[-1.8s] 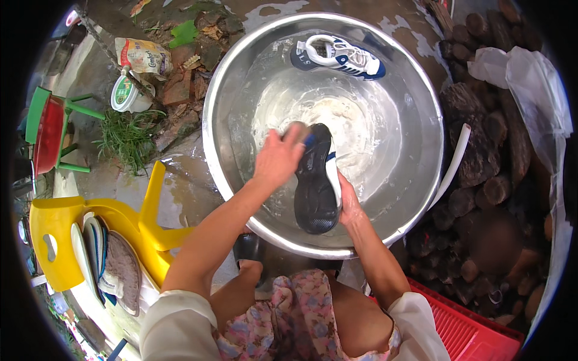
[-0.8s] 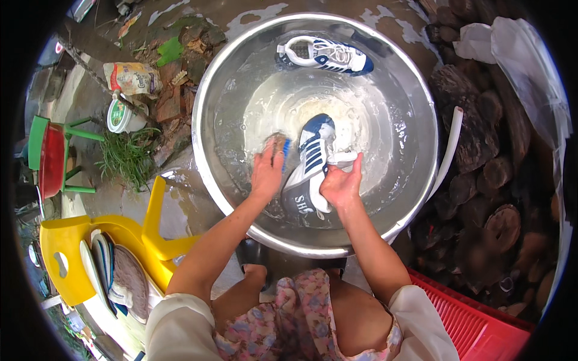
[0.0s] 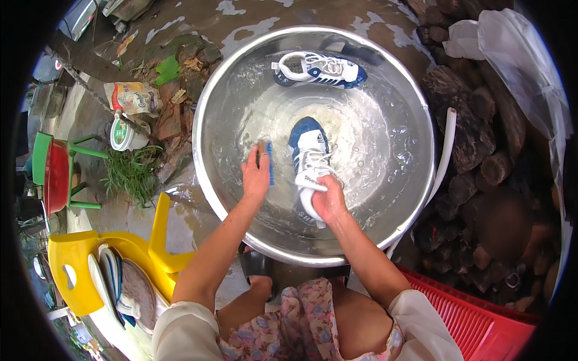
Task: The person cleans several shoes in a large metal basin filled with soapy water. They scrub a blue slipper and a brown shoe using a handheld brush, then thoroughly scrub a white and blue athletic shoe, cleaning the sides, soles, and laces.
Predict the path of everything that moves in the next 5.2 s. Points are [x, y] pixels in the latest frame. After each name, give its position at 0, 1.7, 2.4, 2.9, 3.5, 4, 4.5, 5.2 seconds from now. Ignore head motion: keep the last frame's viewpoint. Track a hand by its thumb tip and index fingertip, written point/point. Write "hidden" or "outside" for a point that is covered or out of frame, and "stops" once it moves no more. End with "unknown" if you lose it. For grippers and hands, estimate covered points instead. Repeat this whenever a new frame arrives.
white and blue sneaker: [311, 167] [313, 174] [305, 183] [302, 178] [312, 193] [305, 188] [315, 184] [322, 172]
wooden scrub brush with blue bristles: [266, 162] [288, 167] [287, 144] [268, 136] [281, 156] [294, 157] [310, 165] [326, 193]
left hand: [268, 156]/[258, 145] [294, 178]/[286, 158] [299, 161]/[298, 143] [277, 149]/[273, 129] [289, 170]/[286, 152] [299, 170]/[294, 151] [316, 179]/[314, 159] [327, 211]/[327, 186]
right hand: [323, 175]/[315, 164] [347, 169]/[314, 165] [330, 176]/[301, 173] [333, 174]/[305, 173] [305, 217]/[299, 197] [326, 181]/[305, 178] [348, 171]/[316, 170] [363, 169]/[331, 169]

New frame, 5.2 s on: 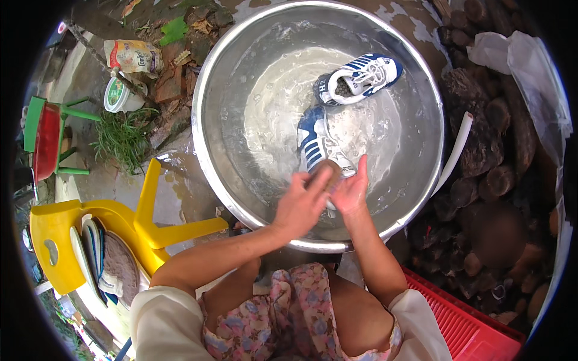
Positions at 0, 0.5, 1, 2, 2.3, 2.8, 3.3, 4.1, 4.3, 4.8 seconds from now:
white and blue sneaker: [321, 152] [315, 149] [332, 161] [320, 157] [313, 150] [316, 149] [319, 153] [319, 135] [321, 147] [324, 156]
wooden scrub brush with blue bristles: [324, 175] [323, 167] [305, 153] [280, 118] [328, 160] [341, 171] [314, 147] [293, 113] [317, 140] [309, 138]
left hand: [323, 194]/[326, 167] [322, 180]/[325, 154] [324, 180]/[295, 138] [291, 136]/[290, 115] [326, 172]/[329, 149] [335, 187]/[342, 165] [313, 164]/[319, 144] [296, 128]/[298, 105] [323, 160]/[320, 137] [313, 156]/[311, 131]
right hand: [365, 154]/[331, 150] [346, 158]/[323, 155] [295, 194]/[300, 174] [341, 152]/[313, 142] [354, 154]/[321, 148] [362, 160]/[336, 151] [361, 157]/[328, 147] [332, 152]/[324, 141] [342, 152]/[329, 142] [358, 157]/[334, 155]

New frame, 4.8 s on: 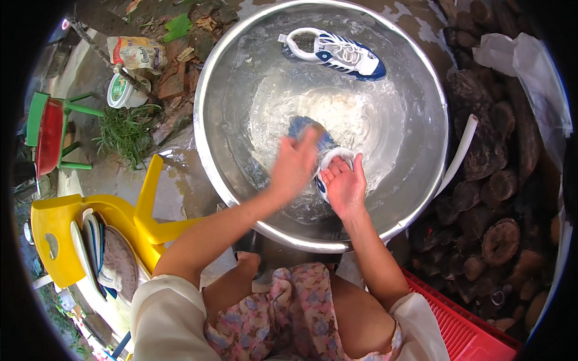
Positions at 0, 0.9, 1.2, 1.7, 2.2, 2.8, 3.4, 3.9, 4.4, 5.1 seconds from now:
white and blue sneaker: [325, 155] [313, 166] [314, 163] [310, 162] [316, 158] [320, 154] [323, 156] [326, 152] [320, 148] [327, 154]
wooden scrub brush with blue bristles: [310, 137] [277, 120] [295, 127] [281, 111] [278, 104] [332, 151] [290, 133] [320, 158] [326, 155] [292, 127]
left hand: [314, 155]/[313, 130] [283, 134]/[279, 114] [296, 144]/[302, 125] [287, 122]/[286, 102] [284, 118]/[283, 96] [335, 174]/[340, 149] [287, 131]/[281, 110] [314, 178]/[318, 152] [324, 173]/[330, 150] [306, 127]/[292, 113]
right hand: [360, 156]/[335, 154] [317, 159]/[314, 155] [342, 154]/[314, 152] [347, 154]/[319, 147] [358, 157]/[327, 149] [365, 159]/[338, 150] [343, 160]/[330, 156] [330, 178]/[327, 168] [361, 161]/[331, 153] [335, 163]/[336, 153]

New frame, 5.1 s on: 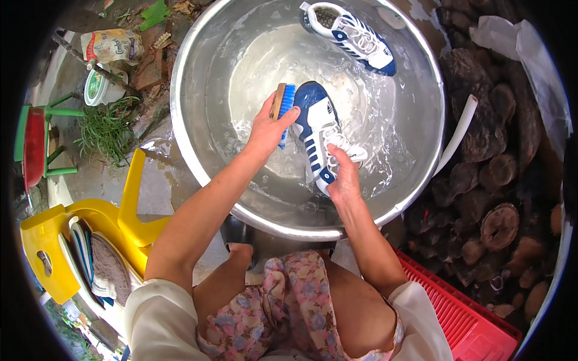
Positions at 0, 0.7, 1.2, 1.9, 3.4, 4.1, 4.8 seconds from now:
wooden scrub brush with blue bristles: [283, 108] [282, 125] [275, 130] [288, 135] [297, 119] [303, 120] [234, 95]
left hand: [298, 108]/[283, 93] [298, 125]/[280, 108] [291, 132]/[273, 117] [307, 152]/[278, 125] [308, 140]/[286, 111] [311, 143]/[298, 110] [259, 108]/[235, 90]
right hand: [330, 145]/[330, 134] [328, 131]/[322, 128] [319, 156]/[320, 139] [323, 142]/[324, 131] [318, 147]/[320, 136] [325, 152]/[323, 142] [320, 162]/[317, 144]

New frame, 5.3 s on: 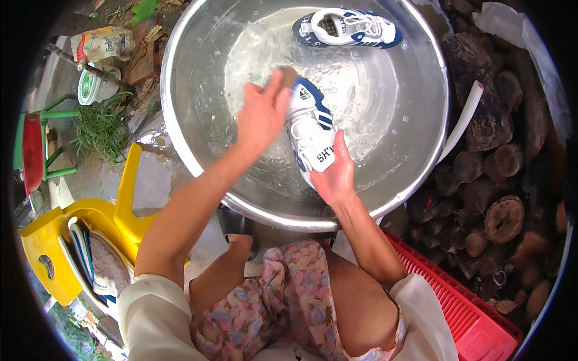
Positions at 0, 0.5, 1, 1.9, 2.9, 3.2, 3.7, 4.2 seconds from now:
white and blue sneaker: [312, 130] [298, 130] [315, 141] [319, 138] [323, 127] stops
wooden scrub brush with blue bristles: [282, 81] [243, 82] [259, 89] [275, 88] [292, 86] [315, 113] [285, 85] [291, 84]
left hand: [291, 101]/[284, 80] [252, 89]/[240, 74] [266, 99]/[263, 83] [292, 106]/[297, 87] [303, 111]/[303, 87] [316, 131]/[318, 109] [289, 106]/[292, 85] [300, 107]/[303, 83]
right hand: [344, 132]/[313, 121] [319, 145]/[307, 131] [299, 173]/[298, 167] [336, 136]/[309, 128] [343, 128]/[327, 122] [359, 131]/[329, 120] [367, 123]/[325, 116] [365, 118]/[327, 111]

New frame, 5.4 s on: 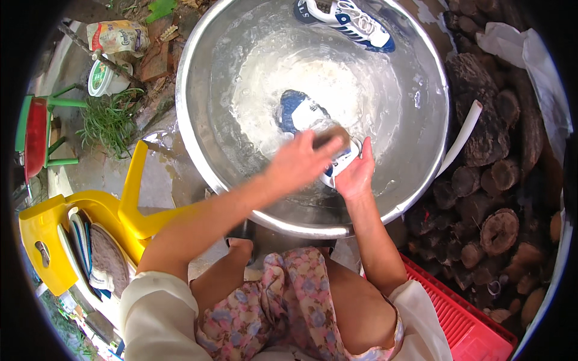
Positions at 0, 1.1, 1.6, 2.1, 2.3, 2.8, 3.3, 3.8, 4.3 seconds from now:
white and blue sneaker: [318, 131] [327, 119] [337, 133] [325, 139] [315, 144] [318, 135] [366, 136] [378, 150] [347, 163]
wooden scrub brush with blue bristles: [330, 140] [334, 135] [338, 142] [325, 152] [299, 117] [316, 162] [274, 128] [369, 116] [339, 141]
left hand: [325, 161]/[338, 140] [332, 159]/[341, 133] [333, 162]/[348, 140] [317, 170]/[321, 146] [297, 135]/[306, 114] [313, 191]/[321, 161] [266, 124]/[255, 106] [367, 133]/[367, 103] [330, 159]/[333, 129]
right hand: [368, 140]/[334, 131] [339, 145]/[329, 140] [346, 151]/[334, 148] [344, 148]/[328, 147] [331, 143]/[318, 143] [329, 150]/[316, 149] [370, 146]/[365, 131] [376, 146]/[366, 135] [348, 155]/[335, 146]

